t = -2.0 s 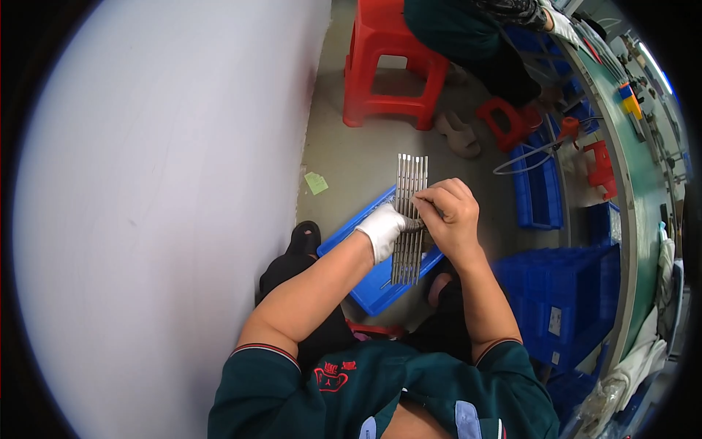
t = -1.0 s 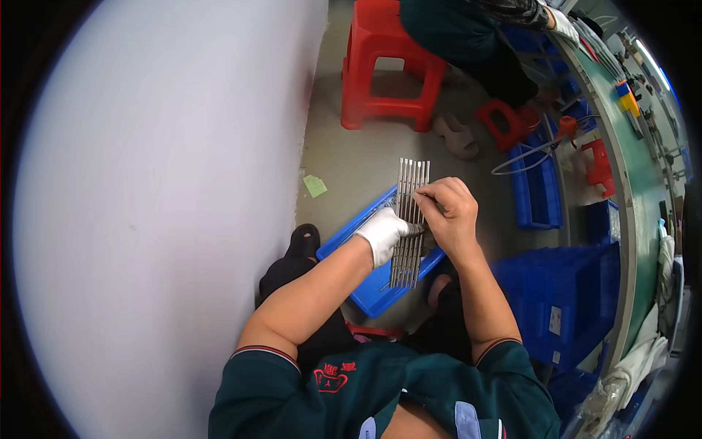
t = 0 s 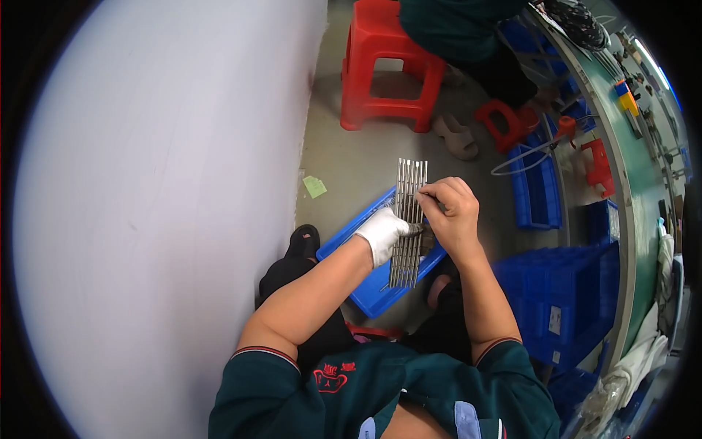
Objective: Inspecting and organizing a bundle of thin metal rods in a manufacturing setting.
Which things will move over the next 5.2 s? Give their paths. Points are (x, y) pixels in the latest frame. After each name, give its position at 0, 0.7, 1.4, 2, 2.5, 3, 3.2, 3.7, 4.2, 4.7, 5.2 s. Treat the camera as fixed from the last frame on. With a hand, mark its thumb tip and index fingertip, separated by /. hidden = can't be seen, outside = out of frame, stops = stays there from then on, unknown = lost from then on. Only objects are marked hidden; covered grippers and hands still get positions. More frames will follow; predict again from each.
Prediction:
right hand: (422, 195)/(426, 193) (425, 197)/(426, 195) (413, 205)/(415, 203) (422, 202)/(425, 200) (425, 196)/(429, 194) (421, 198)/(422, 197) (430, 193)/(433, 192) (428, 195)/(429, 195) (424, 199)/(428, 195) (421, 203)/(422, 202) (425, 198)/(428, 196)

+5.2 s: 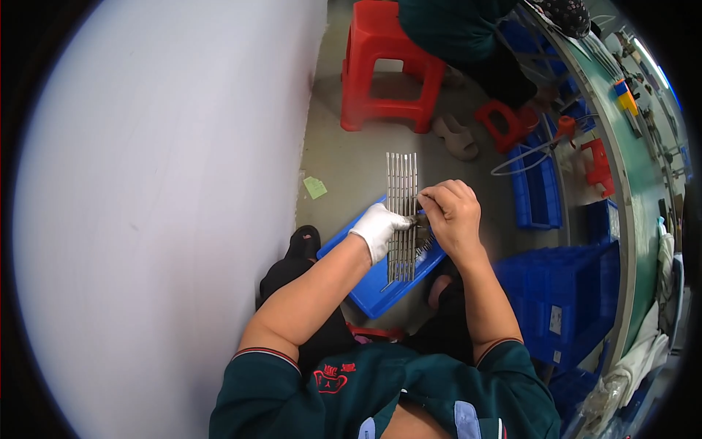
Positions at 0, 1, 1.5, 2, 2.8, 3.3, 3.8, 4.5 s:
bundle of thin metal rods: (401, 217) (403, 218) (404, 219) (404, 218) (403, 218) (401, 217) (400, 216) (389, 204)
left hand: (411, 222)/(420, 210) (415, 218)/(422, 210) (416, 222)/(423, 212) (419, 220)/(424, 212) (416, 220)/(423, 207) (415, 216)/(420, 204) (414, 218)/(421, 204) (388, 178)/(402, 184)

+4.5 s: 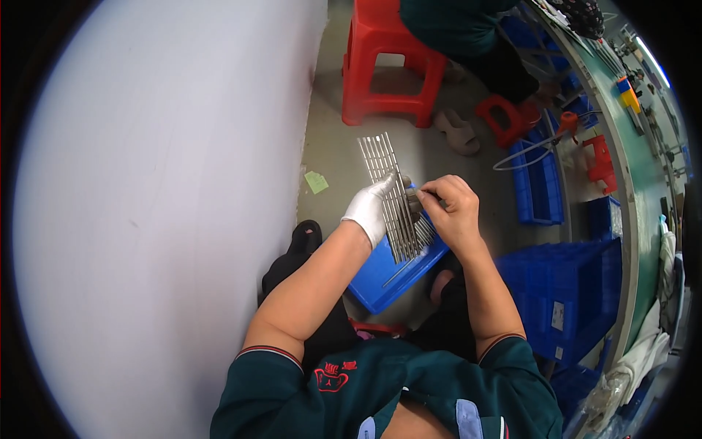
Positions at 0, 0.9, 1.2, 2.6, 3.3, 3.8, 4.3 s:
right hand: (423, 193)/(427, 191) (415, 196)/(418, 194) (413, 197)/(415, 195) (408, 201)/(410, 200) stops

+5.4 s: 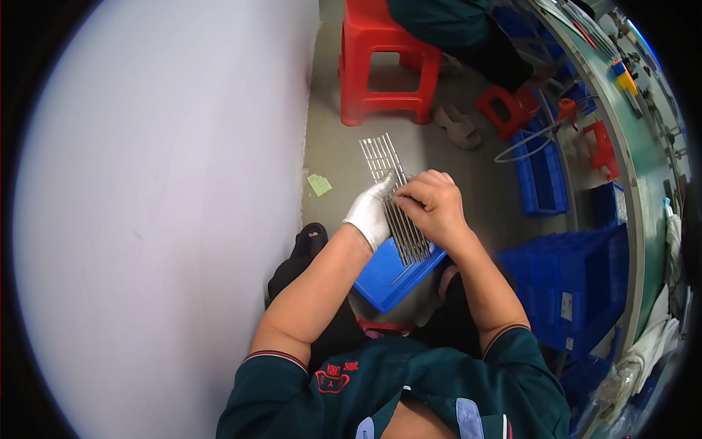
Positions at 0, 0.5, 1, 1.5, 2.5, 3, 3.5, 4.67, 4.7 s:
bundle of thin metal rods: (396, 200) (395, 201) (392, 200) (387, 195) (381, 191) stops
left hand: (387, 174)/(402, 174) (386, 172)/(403, 174) (381, 172)/(398, 175) (388, 175)/(394, 171) (384, 177)/(389, 169) stops
right hand: (401, 200)/(403, 196) (399, 200)/(402, 196) (392, 201)/(393, 199) (422, 191)/(425, 190) (418, 199)/(421, 196) (412, 206)/(414, 202) (412, 202)/(415, 199) (406, 207)/(407, 203) (406, 207)/(407, 204)

